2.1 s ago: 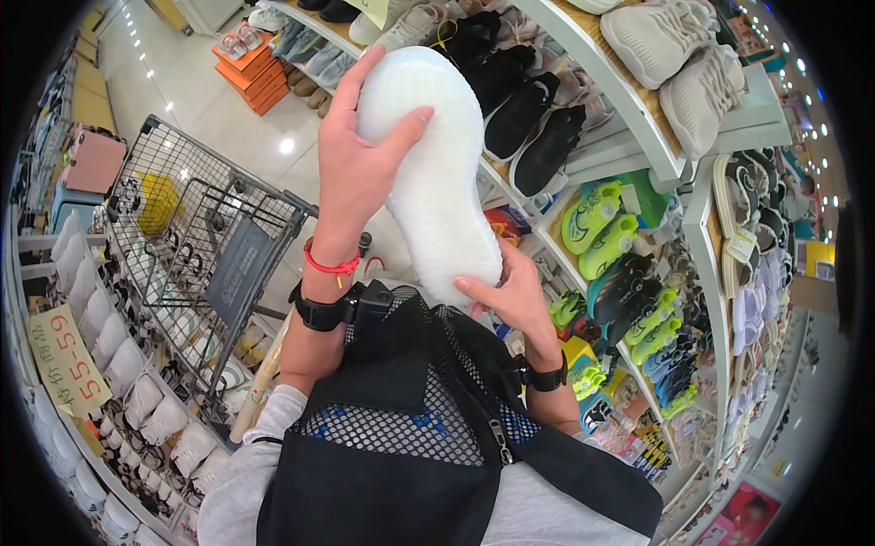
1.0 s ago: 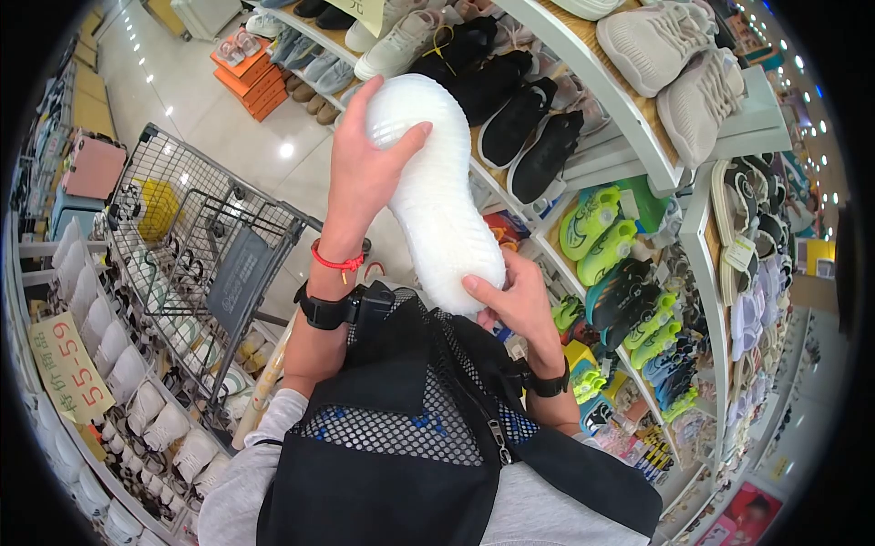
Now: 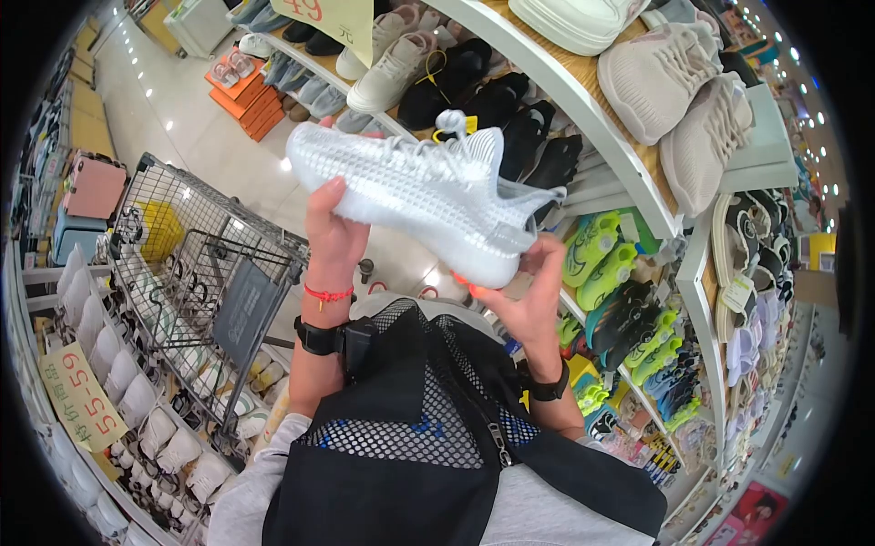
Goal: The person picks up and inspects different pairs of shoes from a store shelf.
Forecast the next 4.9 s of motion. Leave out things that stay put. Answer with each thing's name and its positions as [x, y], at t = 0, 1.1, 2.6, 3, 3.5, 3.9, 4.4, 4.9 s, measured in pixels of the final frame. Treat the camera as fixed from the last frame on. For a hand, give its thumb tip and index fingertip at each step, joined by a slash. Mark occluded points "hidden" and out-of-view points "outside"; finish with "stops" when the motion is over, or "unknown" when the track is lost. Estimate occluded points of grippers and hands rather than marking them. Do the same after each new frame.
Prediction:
white knit sneaker: [421, 195] [428, 215] [445, 289] [440, 272] [411, 266] [389, 282] [379, 286] [399, 279]
left hand: [346, 165]/[343, 122] [366, 160]/[429, 144] [383, 194]/[450, 193] [360, 202]/[435, 188] [336, 230]/[418, 188] [297, 295]/[401, 188] [282, 304]/[414, 199] [367, 337]/[416, 191]
right hand: [475, 282]/[526, 243] [436, 289]/[474, 197] [510, 234]/[516, 223] [502, 261]/[504, 245] [493, 282]/[498, 261] [486, 305]/[501, 299] [480, 350]/[500, 343] [450, 387]/[450, 315]

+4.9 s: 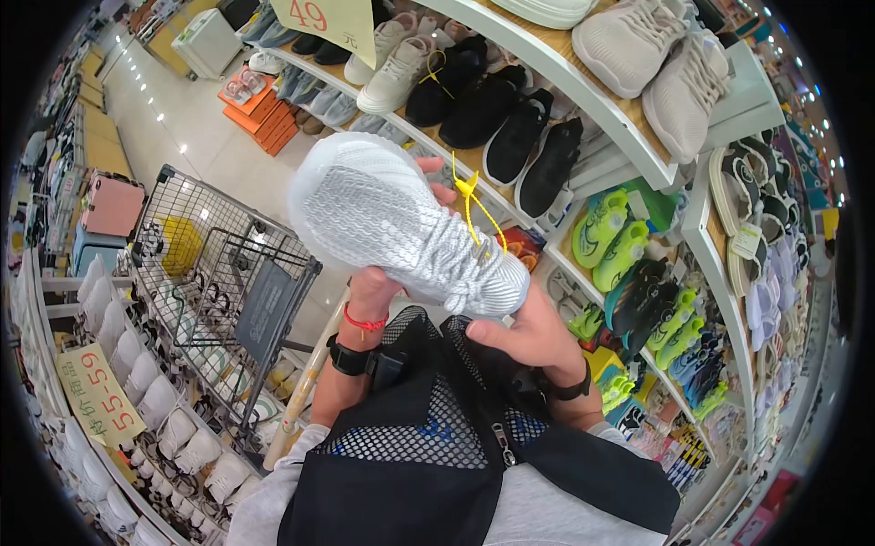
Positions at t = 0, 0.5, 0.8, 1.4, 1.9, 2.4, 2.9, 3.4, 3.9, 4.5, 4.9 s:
white knit sneaker: [406, 229] [428, 216] [424, 215] [405, 225] [410, 224] [422, 221] [435, 235] [449, 225] [396, 187] [345, 193] [335, 200]
left hand: [375, 268]/[419, 157] [389, 235]/[420, 163] [396, 243]/[419, 158] [365, 265]/[409, 163] [377, 245]/[428, 168] [392, 199]/[417, 189] [419, 202]/[422, 186] [436, 234]/[412, 195] [404, 212]/[339, 184] [339, 208]/[316, 189] [290, 218]/[306, 206]

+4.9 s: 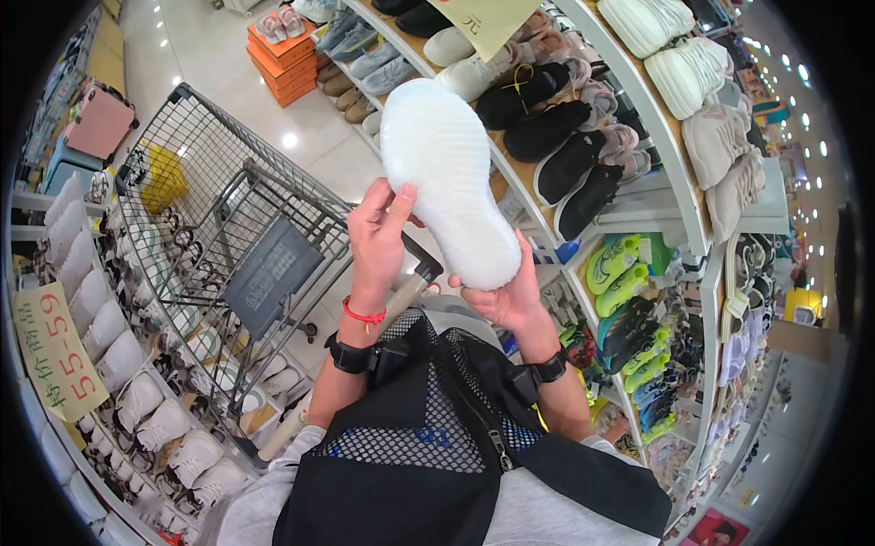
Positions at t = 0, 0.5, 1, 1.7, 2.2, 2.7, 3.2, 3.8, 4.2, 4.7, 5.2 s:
white knit sneaker: [448, 184] [454, 210] [471, 240] [554, 291] [584, 313] [556, 270] [496, 259] [479, 266] [465, 228] [480, 204] [483, 200]
left hand: [405, 188]/[417, 180] [409, 197]/[387, 158] [431, 234]/[400, 178] [459, 249]/[496, 218] [525, 274]/[532, 252] [530, 267]/[523, 249] [477, 267]/[476, 253] [429, 253]/[432, 250] [447, 256]/[437, 249] [470, 233]/[459, 227] [471, 324]/[463, 321]
right hand: [517, 226]/[455, 232] [525, 260]/[483, 254] [511, 302]/[503, 254] [542, 328]/[553, 282] [550, 330]/[575, 283] [536, 311]/[544, 279] [508, 292]/[493, 283] [516, 274]/[506, 272] [507, 238]/[493, 241] [473, 234]/[471, 232] [458, 215]/[461, 212]

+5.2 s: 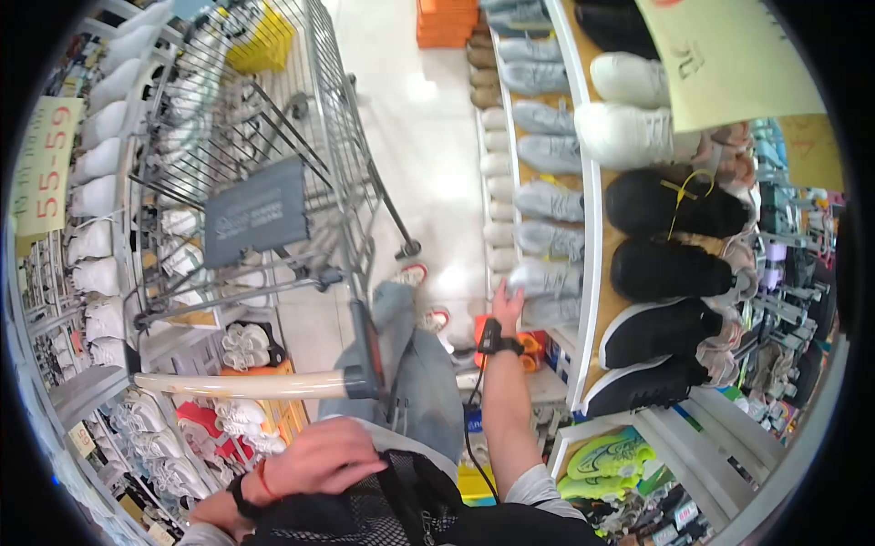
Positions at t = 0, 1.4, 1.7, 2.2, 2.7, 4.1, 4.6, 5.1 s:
metal shopping cart: [253, 184] [217, 173] [222, 169] [221, 181] [246, 192] [265, 373] [293, 436] [295, 468]
left hand: [381, 457]/[375, 448] [292, 413]/[264, 409] [294, 414]/[273, 409] [310, 415]/[293, 407] [251, 428]/[234, 408] [296, 504]/[286, 495] [352, 538]/[340, 532] [355, 542]/[343, 536]
right hand: [507, 270]/[514, 268] [506, 268]/[505, 271] [470, 299]/[464, 297] [318, 464]/[313, 467] [316, 429]/[326, 420] [376, 516]/[379, 512] [375, 539]/[379, 535] outside

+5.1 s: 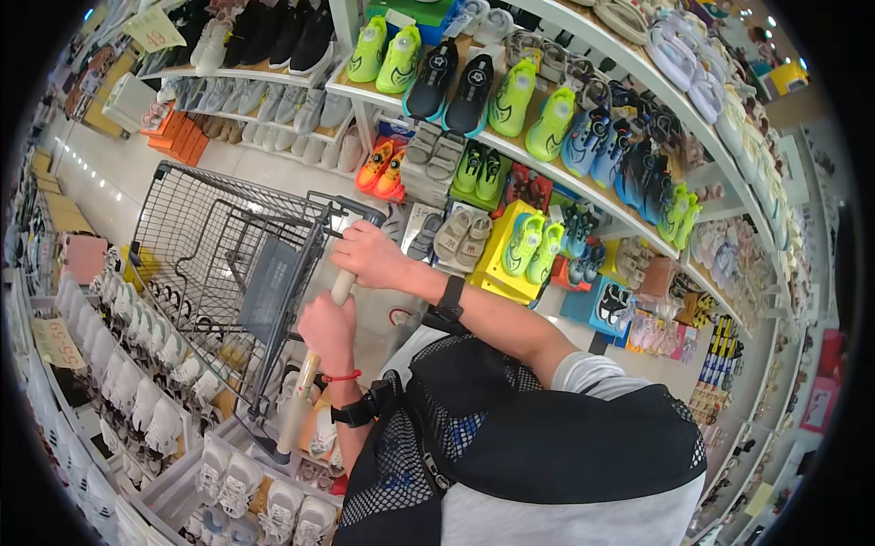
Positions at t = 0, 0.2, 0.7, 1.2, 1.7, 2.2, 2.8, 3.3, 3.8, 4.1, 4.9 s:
metal shopping cart: [239, 280] [238, 279] [238, 254] [215, 249] [208, 231] [202, 211] [203, 202] [177, 222] stops
orange and yellow sneaker with dial: [392, 173] [392, 173] [392, 173] [392, 173] [392, 173] [396, 176] [370, 187] [335, 203] [324, 147] [350, 134] [399, 123]
left hand: [344, 297]/[329, 305] [347, 297]/[334, 305] [332, 276]/[318, 284] [293, 254]/[281, 260] [224, 248]/[215, 247] [223, 240]/[190, 239] [232, 216]/[199, 212] [312, 188]/[329, 182] [294, 120]/[317, 114] [321, 103]/[346, 101] [356, 118]/[364, 109]
right hand: [350, 267]/[350, 266] [354, 266]/[353, 266] [345, 263]/[330, 251] [375, 208]/[372, 210] [381, 188]/[385, 188] [387, 165]/[401, 155] [369, 178]/[377, 171] [337, 173]/[332, 158] [348, 133]/[360, 102] [388, 131]/[404, 91] [461, 141]/[492, 89]

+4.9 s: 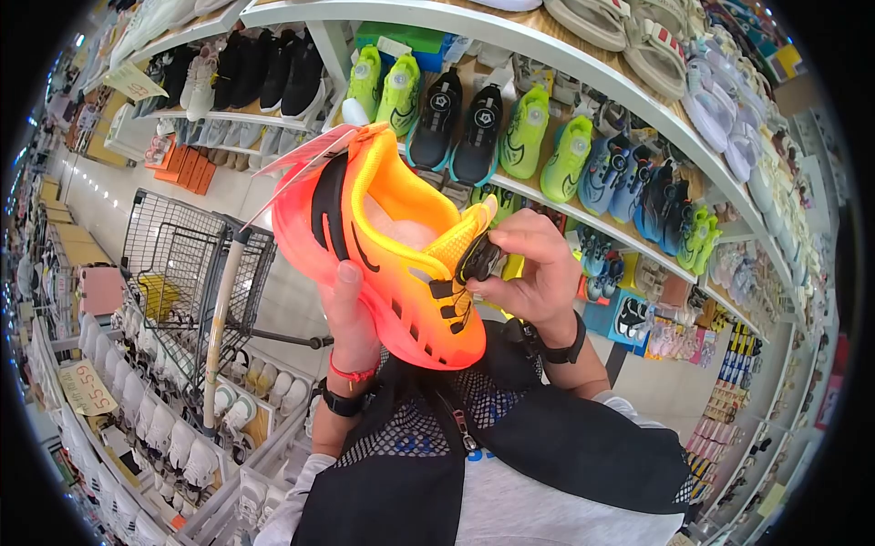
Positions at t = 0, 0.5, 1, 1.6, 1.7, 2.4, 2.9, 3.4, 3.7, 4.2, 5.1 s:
orange and yellow sneaker with dial: [394, 253] [387, 260] [381, 262] [381, 258] [381, 257] [393, 256] [430, 254] [433, 266] [430, 269] [421, 269] [411, 279]
left hand: [345, 261]/[355, 218] [329, 283]/[344, 225] [330, 284]/[343, 224] [329, 283]/[343, 221] [331, 281]/[344, 219] [334, 253]/[363, 210] [356, 286]/[277, 247] [433, 288]/[425, 277] [431, 287]/[422, 276] [418, 285]/[411, 280] [421, 310]/[425, 290]
right hand: [461, 287]/[496, 234] [457, 306]/[502, 251] [449, 310]/[500, 253] [446, 301]/[499, 252] [447, 299]/[499, 250] [446, 307]/[493, 245] [438, 295]/[479, 250] [439, 306]/[473, 263] [438, 306]/[480, 267] [432, 314]/[469, 272] [434, 325]/[481, 271]

